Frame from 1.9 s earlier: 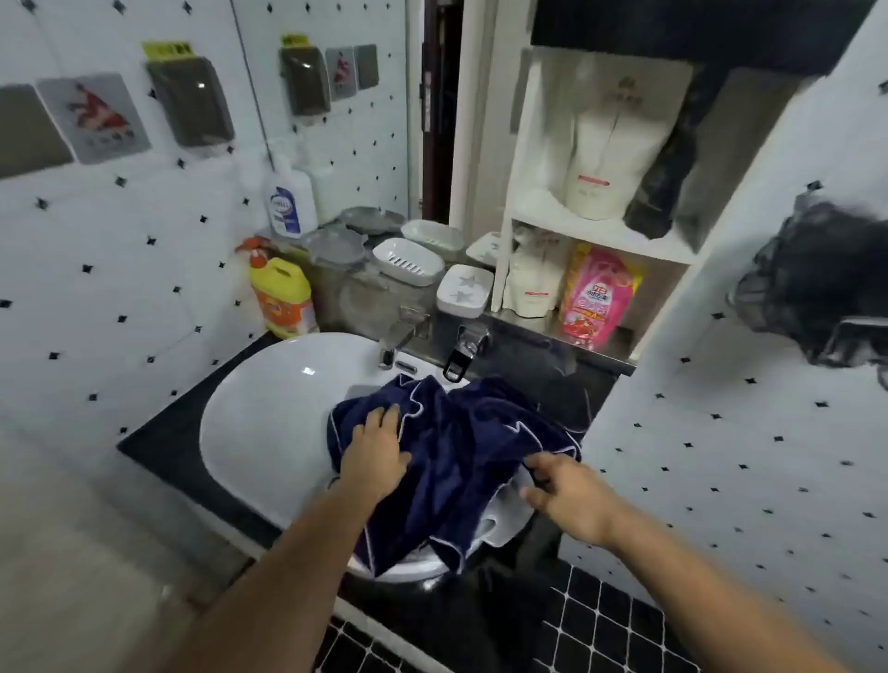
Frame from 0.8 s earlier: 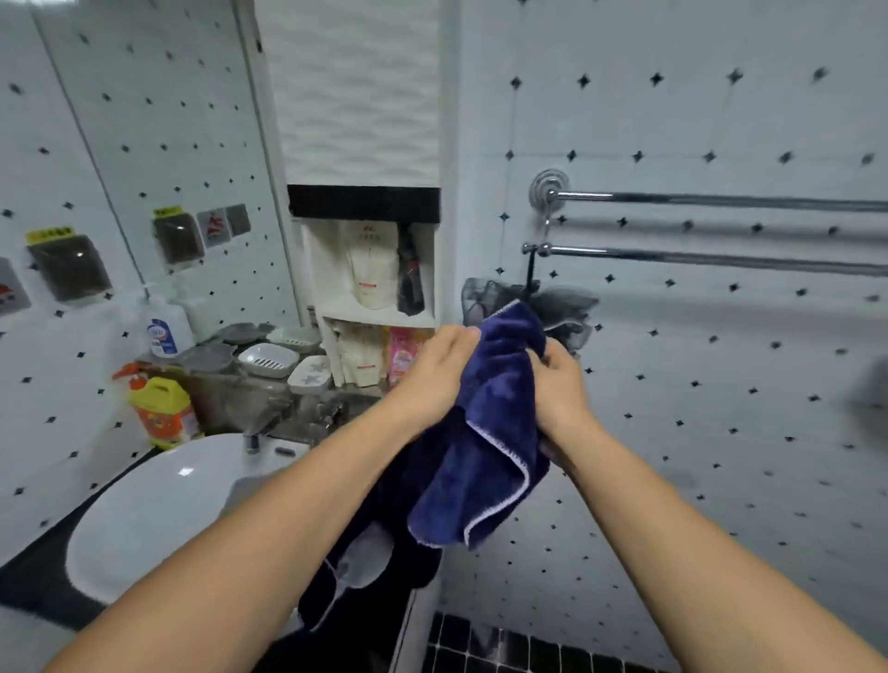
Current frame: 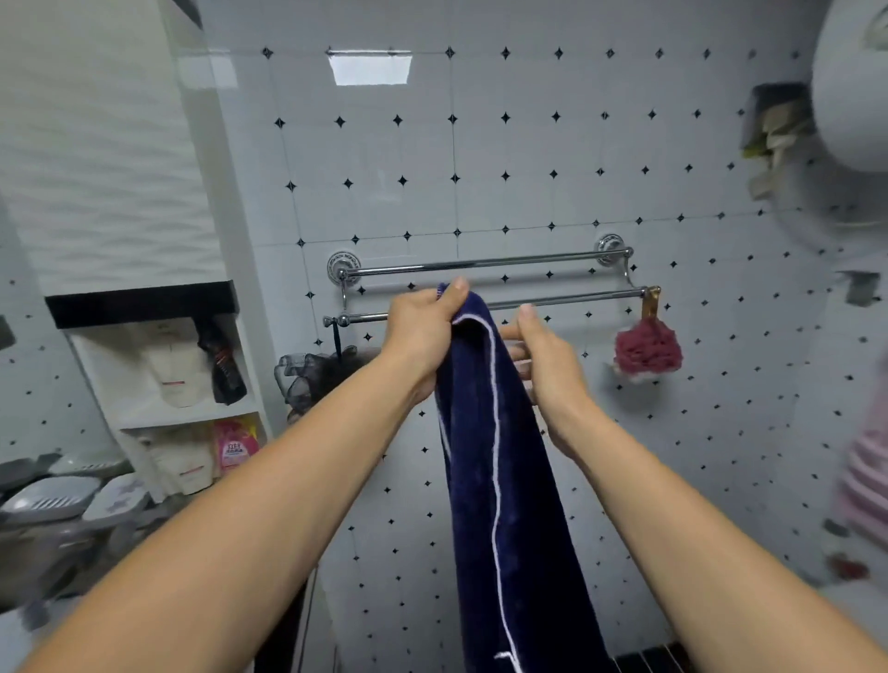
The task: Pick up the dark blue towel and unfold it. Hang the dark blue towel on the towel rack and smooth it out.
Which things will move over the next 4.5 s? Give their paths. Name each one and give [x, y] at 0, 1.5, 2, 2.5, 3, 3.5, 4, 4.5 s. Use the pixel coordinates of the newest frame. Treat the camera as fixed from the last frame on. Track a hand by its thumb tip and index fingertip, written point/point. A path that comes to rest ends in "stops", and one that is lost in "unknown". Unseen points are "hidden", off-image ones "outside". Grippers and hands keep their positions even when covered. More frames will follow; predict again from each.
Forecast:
dark blue towel: [506, 500] [445, 563] [507, 528] [473, 539] [413, 553] [424, 559] [463, 538] [466, 533]
left hand: [465, 284]/[467, 309] [422, 437]/[426, 429] [472, 467]/[478, 461] [397, 419]/[397, 430] [423, 425]/[416, 443] [401, 417]/[396, 418] [364, 418]/[361, 410] [359, 396]/[360, 402]
right hand: [511, 309]/[482, 338] [451, 430]/[446, 385] [447, 400]/[490, 342] [539, 426]/[533, 424] [427, 420]/[431, 430] [424, 471]/[433, 463] [585, 518]/[604, 494] [584, 424]/[609, 423]

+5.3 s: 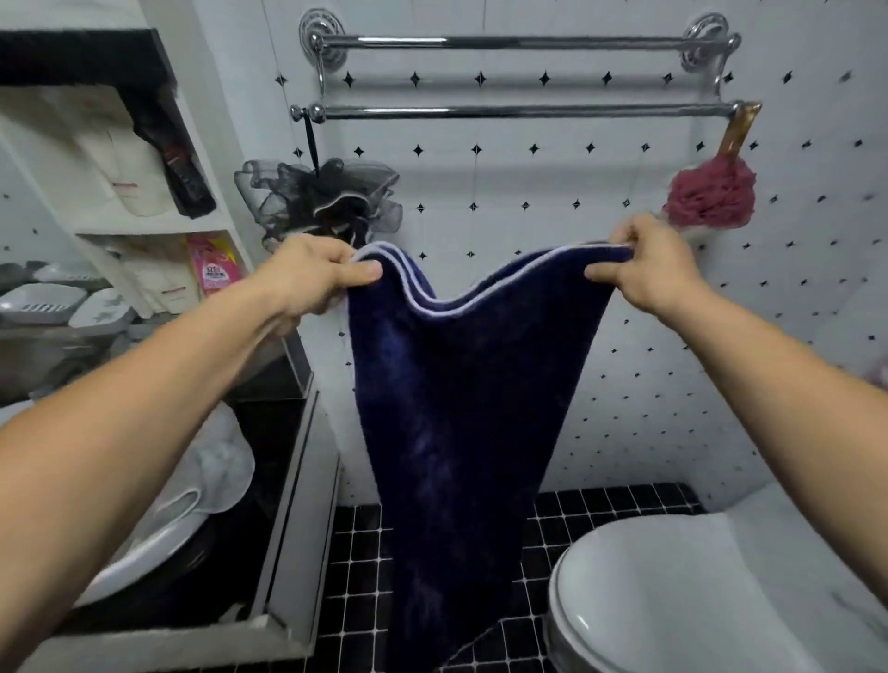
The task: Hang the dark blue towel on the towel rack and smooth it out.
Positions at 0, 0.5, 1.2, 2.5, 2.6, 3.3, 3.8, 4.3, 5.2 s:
dark blue towel: [465, 444] [446, 445] [474, 400] [529, 143] [531, 130] [532, 96] [532, 120] [526, 147] [495, 202]
left hand: [390, 280]/[372, 289] [335, 298]/[333, 297] [358, 271]/[354, 280] [428, 50]/[425, 34] [431, 37]/[433, 13] [448, 38]/[435, 27] [440, 39]/[436, 73] [437, 105]/[443, 130] [422, 320]/[415, 333]
right hand: [585, 272]/[605, 254] [570, 380]/[591, 365] [594, 284]/[593, 287] [639, 54]/[655, 41] [641, 38]/[657, 36] [639, 41]/[655, 29] [654, 32]/[638, 73] [629, 113]/[634, 122] [560, 336]/[566, 341]

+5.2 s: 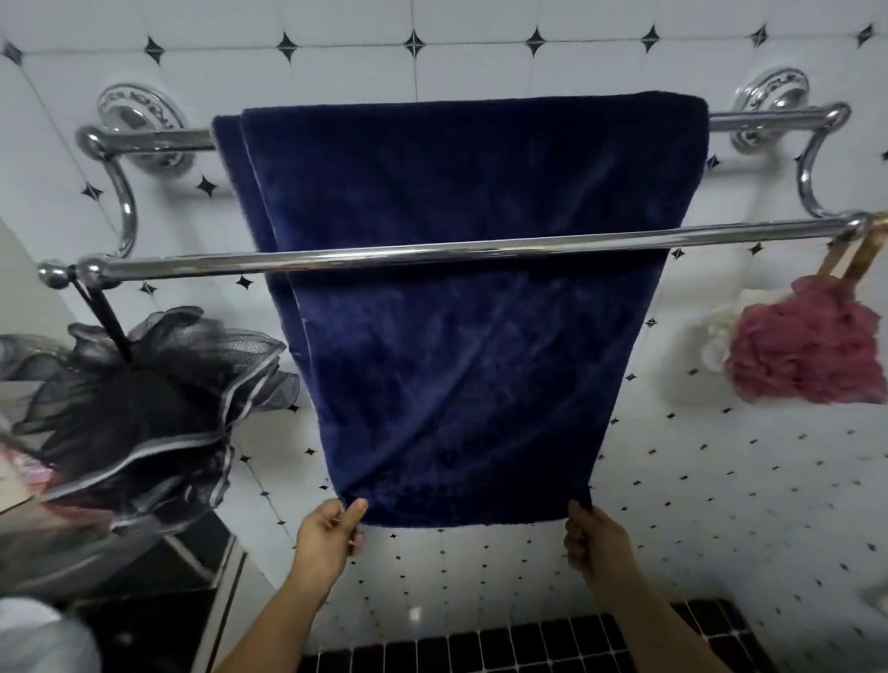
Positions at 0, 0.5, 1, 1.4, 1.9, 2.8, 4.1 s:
dark blue towel: [465, 319] [472, 313] [474, 341] [463, 370] [478, 356] [504, 356] [476, 355]
left hand: [363, 501]/[352, 524] [373, 473]/[366, 450] [366, 486]/[367, 455] [362, 355]/[350, 352] [308, 161]/[263, 195] [263, 111]/[241, 132] [231, 124]/[216, 158]
right hand: [568, 510]/[577, 523] [574, 420]/[570, 399] [577, 448]/[581, 433] [657, 254]/[665, 292] [660, 152]/[668, 152] [693, 118]/[746, 90] [676, 157]/[724, 139]

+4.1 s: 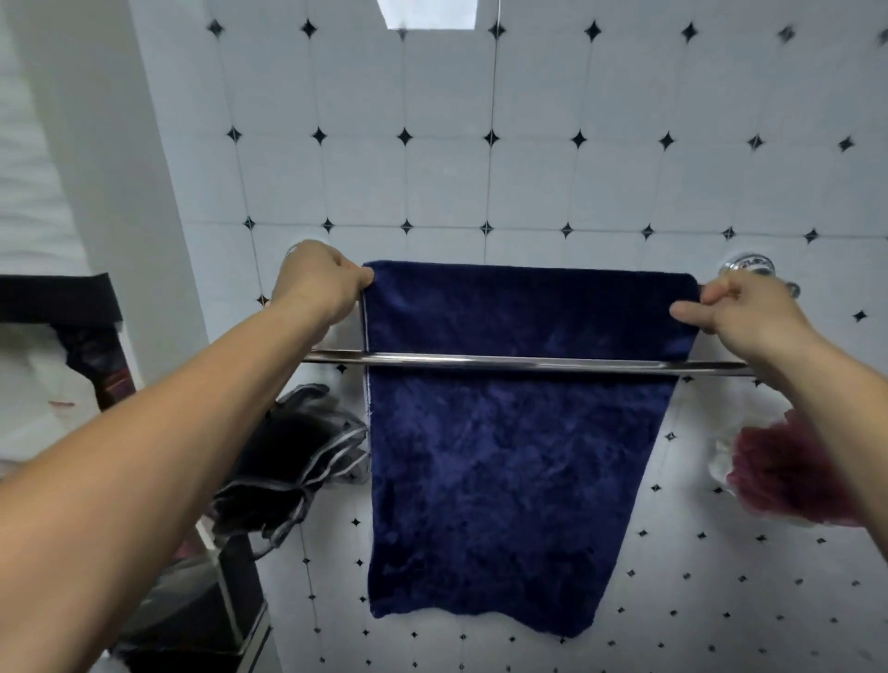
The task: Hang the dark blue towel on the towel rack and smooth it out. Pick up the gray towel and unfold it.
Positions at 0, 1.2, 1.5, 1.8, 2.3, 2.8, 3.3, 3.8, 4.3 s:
left hand: [370, 272]/[356, 290] [372, 274]/[373, 258] [365, 302]/[377, 284] [173, 440]/[181, 415] outside outside outside [219, 620]/outside [421, 529]/[459, 538]
right hand: [665, 310]/[697, 302] [631, 298]/[628, 271] [511, 346]/[505, 325] [257, 475]/[252, 453] outside outside [49, 654]/[49, 672] outside [625, 671]/outside

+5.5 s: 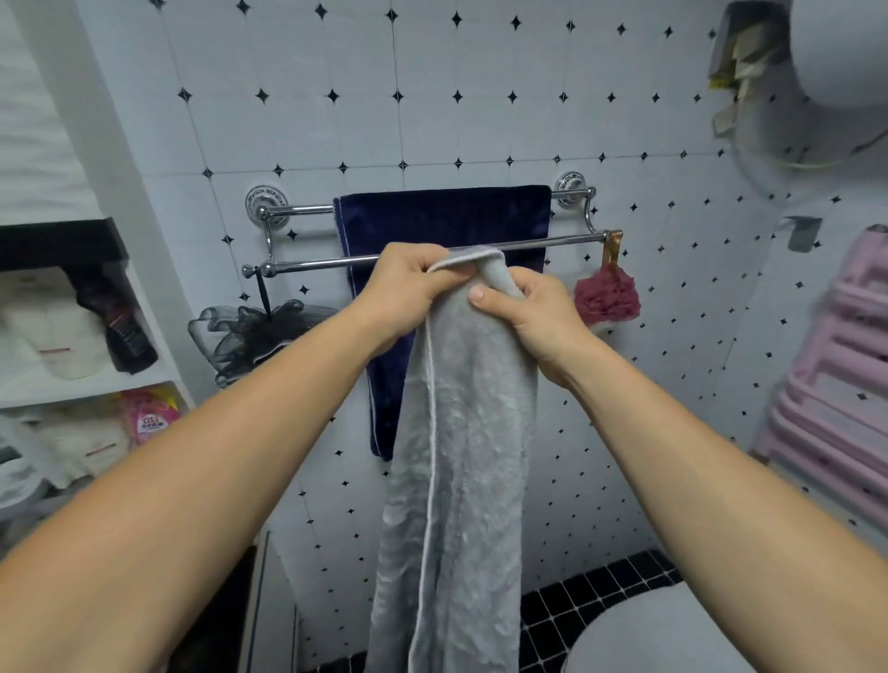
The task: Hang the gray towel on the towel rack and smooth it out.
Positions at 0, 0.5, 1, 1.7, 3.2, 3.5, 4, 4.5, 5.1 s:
gray towel: [465, 472] [488, 424] [481, 452] [485, 467] [418, 496] [424, 467] [492, 441] [464, 446] [483, 467]
left hand: [473, 265]/[470, 282] [456, 441]/[465, 437] [478, 341]/[472, 323] [395, 383]/[396, 397] [411, 368]/[422, 370] [407, 354]/[420, 360] [410, 306]/[421, 315] [320, 325]/[331, 331] [345, 341]/[347, 351]
right hand: [467, 291]/[477, 300] [479, 199]/[486, 206] [482, 328]/[481, 330] [569, 294]/[577, 307] [415, 412]/[387, 421] [448, 374]/[437, 346] [490, 422]/[479, 414] [566, 370]/[602, 362] [556, 336]/[568, 336]

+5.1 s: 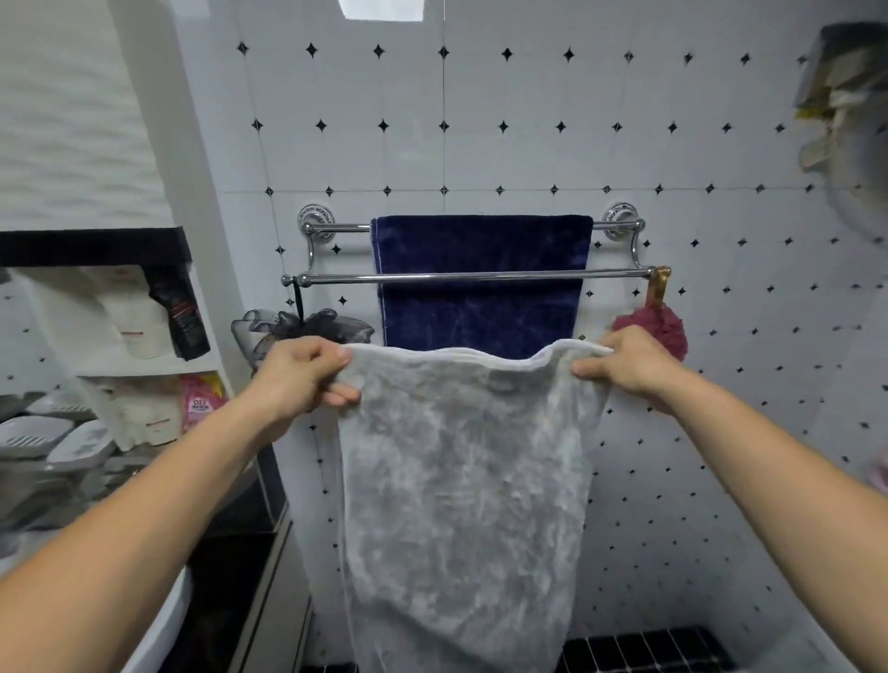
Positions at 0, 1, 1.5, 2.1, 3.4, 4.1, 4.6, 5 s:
gray towel: [465, 500] [401, 553] [405, 533] [397, 528] [461, 433] [490, 361] [491, 348] [488, 358]
left hand: [349, 355]/[350, 365] [280, 392]/[285, 402] [271, 399]/[273, 413] [272, 404]/[273, 418] [367, 348]/[365, 340] [394, 289]/[397, 271] [399, 246]/[401, 244] [410, 266]/[394, 274]
right hand: [565, 375]/[580, 376] [526, 440]/[519, 429] [488, 463]/[503, 453] [528, 412]/[532, 407] [598, 344]/[591, 336] [589, 275]/[585, 273] [620, 238]/[596, 254] [581, 259]/[589, 273]

